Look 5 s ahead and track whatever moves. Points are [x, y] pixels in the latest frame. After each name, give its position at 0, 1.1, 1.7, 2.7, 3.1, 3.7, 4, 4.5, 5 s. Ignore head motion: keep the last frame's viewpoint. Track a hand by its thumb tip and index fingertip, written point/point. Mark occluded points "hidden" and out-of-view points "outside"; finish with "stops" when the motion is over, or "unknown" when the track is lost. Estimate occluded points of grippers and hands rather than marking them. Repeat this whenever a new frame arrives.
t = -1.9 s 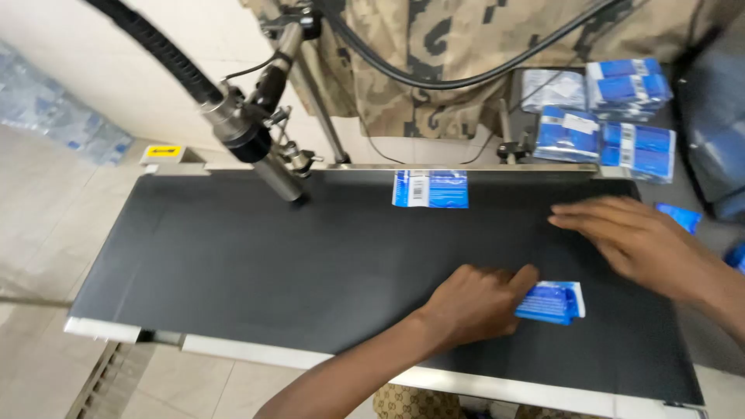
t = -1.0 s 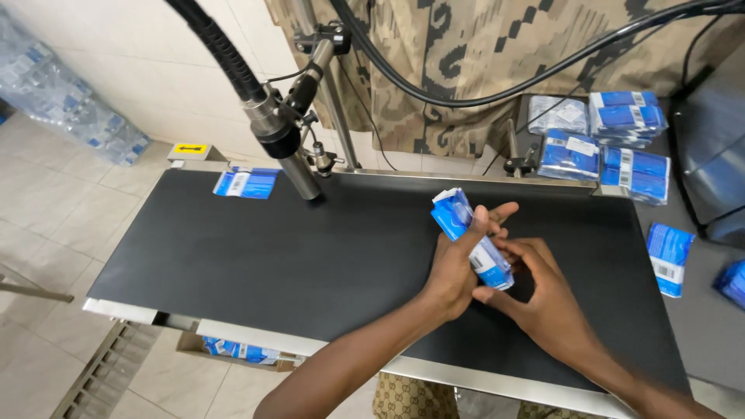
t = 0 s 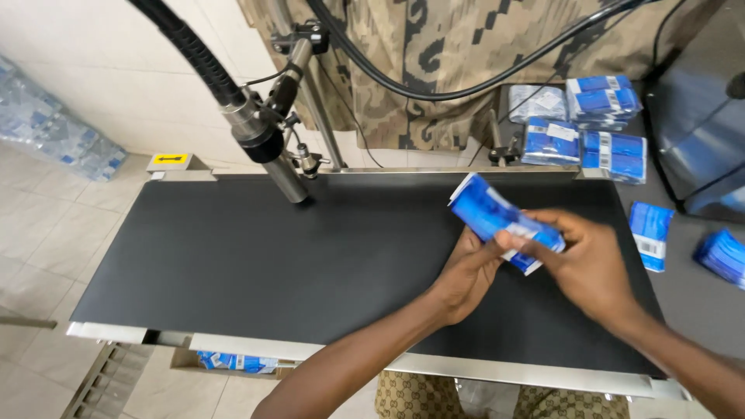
stack of blue labels: [506, 225] [529, 290] [529, 291] [530, 291] [513, 285] [514, 283] [512, 281] [497, 277] [497, 279]
blue barcode label: hidden hidden hidden hidden hidden hidden hidden [649, 256] [674, 215]
left hand: [507, 238]/[507, 213] [553, 298]/[563, 265] [544, 273]/[572, 243] [539, 276]/[558, 247] [513, 273]/[542, 242] [518, 276]/[527, 276] [513, 269]/[518, 280] [492, 272]/[504, 273] [494, 272]/[505, 275]
right hand: [510, 239]/[515, 219] [543, 300]/[549, 252] [552, 300]/[553, 252] [543, 298]/[533, 265] [551, 297]/[545, 261] [565, 309]/[569, 253] [565, 303]/[559, 256] [607, 276]/[599, 254] [623, 217]/[626, 212]

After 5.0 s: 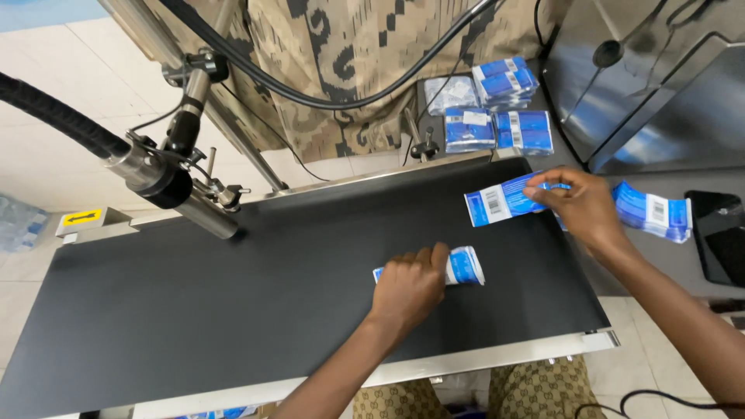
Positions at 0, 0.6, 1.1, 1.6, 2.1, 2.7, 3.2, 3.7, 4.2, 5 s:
stack of blue labels: [430, 272] [420, 264] [416, 261] [420, 262] [416, 259] stops
blue barcode label: [508, 200] [460, 175] [39, 261] [39, 261] [39, 261] [39, 261] hidden hidden hidden hidden
blue barcode label: hidden hidden hidden hidden [466, 235] [487, 192] [469, 179] [370, 196] stops
blue barcode label: hidden hidden hidden hidden hidden hidden hidden hidden [447, 233] [494, 182]
left hand: [427, 266]/[435, 267] [421, 267]/[426, 255] [412, 259]/[419, 258] [418, 256]/[424, 257] [415, 256]/[420, 253] [411, 255]/[415, 243] [410, 256]/[415, 245] [407, 255]/[413, 250] [409, 252]/[412, 249] [407, 264]/[414, 256]
right hand: [526, 191]/[529, 185] [485, 184]/[488, 168] [463, 223]/[446, 221] [456, 258]/[444, 229] [465, 245]/[460, 228] [513, 183]/[517, 150] [487, 167]/[486, 162] [452, 232]/[437, 220] [446, 248]/[434, 220] [511, 175]/[520, 153]

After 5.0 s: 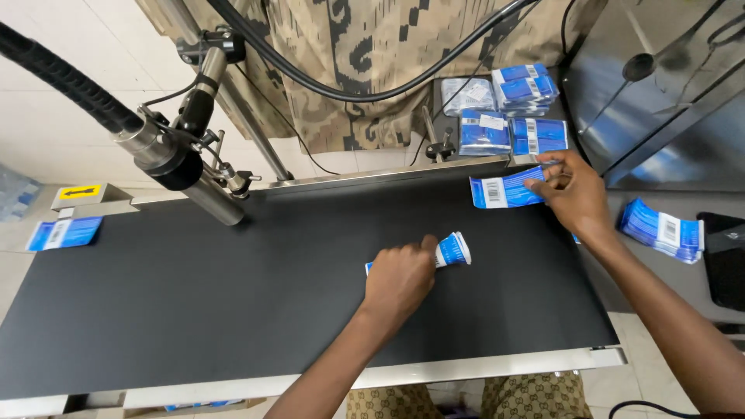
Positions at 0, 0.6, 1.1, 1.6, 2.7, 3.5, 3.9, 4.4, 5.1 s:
blue barcode label: [510, 189] [464, 186] [328, 200] [328, 200] hidden hidden hidden hidden hidden
blue barcode label: hidden hidden hidden hidden [506, 194] [381, 194] stops
blue barcode label: hidden hidden hidden hidden hidden hidden hidden [463, 237] [494, 199]
left hand: [415, 265]/[423, 258] [440, 276]/[429, 265] [434, 265]/[429, 260] [431, 269]/[431, 254] [434, 268]/[426, 249] [422, 261]/[424, 254] [425, 259]/[426, 255] [430, 260]/[426, 252] [455, 255]/[431, 243]
right hand: [528, 183]/[538, 161] [500, 175]/[505, 172] [470, 255]/[456, 224] [467, 254]/[454, 223] [534, 184]/[534, 167] [485, 216]/[470, 209] [466, 252]/[443, 221] [470, 247]/[466, 224] [531, 186]/[532, 182]

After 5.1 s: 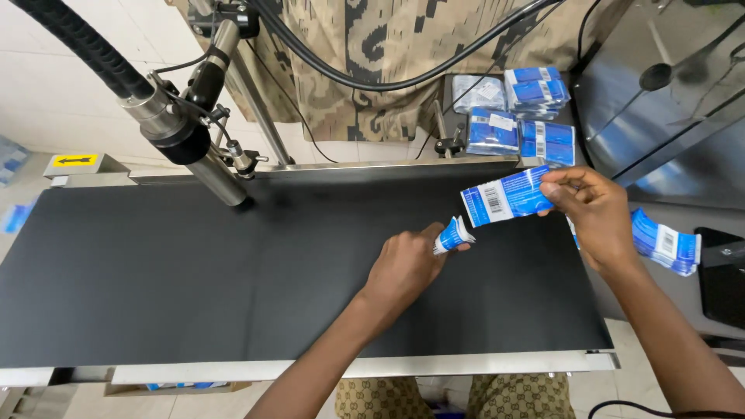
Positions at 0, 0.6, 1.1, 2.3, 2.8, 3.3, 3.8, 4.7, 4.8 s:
blue barcode label: [508, 196] [513, 181] [501, 185] [196, 200] [196, 200] hidden hidden hidden hidden
blue barcode label: hidden hidden hidden hidden hidden [450, 238] [518, 184] [324, 187] [324, 187]
left hand: [462, 249]/[437, 237] [447, 260]/[441, 254] [445, 260]/[437, 245] [443, 258]/[437, 235] [451, 261]/[440, 232] [451, 259]/[443, 232] [441, 256]/[431, 241] stops
right hand: [544, 185]/[544, 182] [545, 180]/[538, 164] [520, 173]/[517, 165] [472, 249]/[466, 203] [474, 252]/[460, 210] [499, 241]/[498, 207] [538, 174]/[539, 153] [487, 252]/[473, 223] [482, 247]/[468, 216]

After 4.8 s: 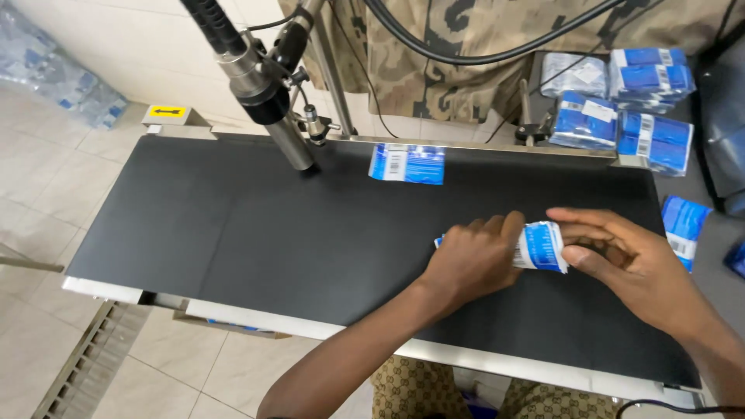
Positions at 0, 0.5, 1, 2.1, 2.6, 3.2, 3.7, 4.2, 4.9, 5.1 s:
stack of blue labels: [504, 244] [505, 245] [505, 242] [501, 242] [498, 245] [499, 243] [501, 247] [507, 259] [519, 264] [513, 260]
blue barcode label: hidden [564, 233] [574, 226] [545, 176] [545, 176] [545, 176] [545, 176] hidden hidden hidden
left hand: [509, 254]/[509, 235] [517, 253]/[515, 233] [517, 252]/[512, 227] [512, 267]/[505, 231] [508, 261]/[502, 235] [514, 262]/[506, 231] [510, 261]/[510, 243] [508, 263]/[510, 256] [522, 276]/[528, 256] [514, 267]/[521, 253]
right hand: [567, 251]/[553, 214] [562, 248]/[558, 214] [579, 237]/[584, 199] [619, 180]/[622, 170] unknown

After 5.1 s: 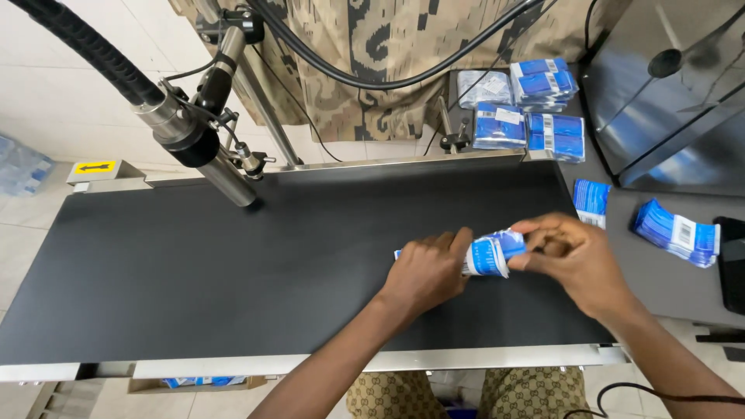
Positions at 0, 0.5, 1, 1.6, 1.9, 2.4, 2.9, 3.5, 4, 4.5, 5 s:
stack of blue labels: [454, 257] [439, 247] [439, 246] [438, 248] [442, 250] [441, 246] [439, 247] [440, 249] [440, 249] [442, 248] [436, 243]
blue barcode label: [505, 243] [514, 182] [503, 167] [73, 208] [73, 208] [73, 208] [73, 208] hidden hidden hidden hidden
blue barcode label: hidden hidden hidden hidden hidden [496, 221] [520, 174] [501, 178] stops
blue barcode label: hidden hidden hidden hidden hidden hidden hidden hidden hidden [490, 229] [517, 182]
left hand: [457, 264]/[459, 249] [442, 255]/[443, 245] [446, 258]/[444, 243] [440, 253]/[444, 242] [447, 254]/[447, 241] [449, 252]/[443, 238] [442, 255]/[442, 243] [449, 265]/[444, 240] [443, 254]/[444, 241] [450, 255]/[446, 237] [441, 254]/[442, 235]
right hand: [514, 261]/[517, 229] [545, 178]/[542, 169] [522, 183]/[526, 163] [486, 249]/[474, 219] [485, 251]/[474, 212] [507, 228]/[509, 199] [546, 159]/[545, 155] [544, 172]/[545, 161] [492, 241]/[476, 217] [489, 246]/[492, 213] [542, 174]/[547, 157]

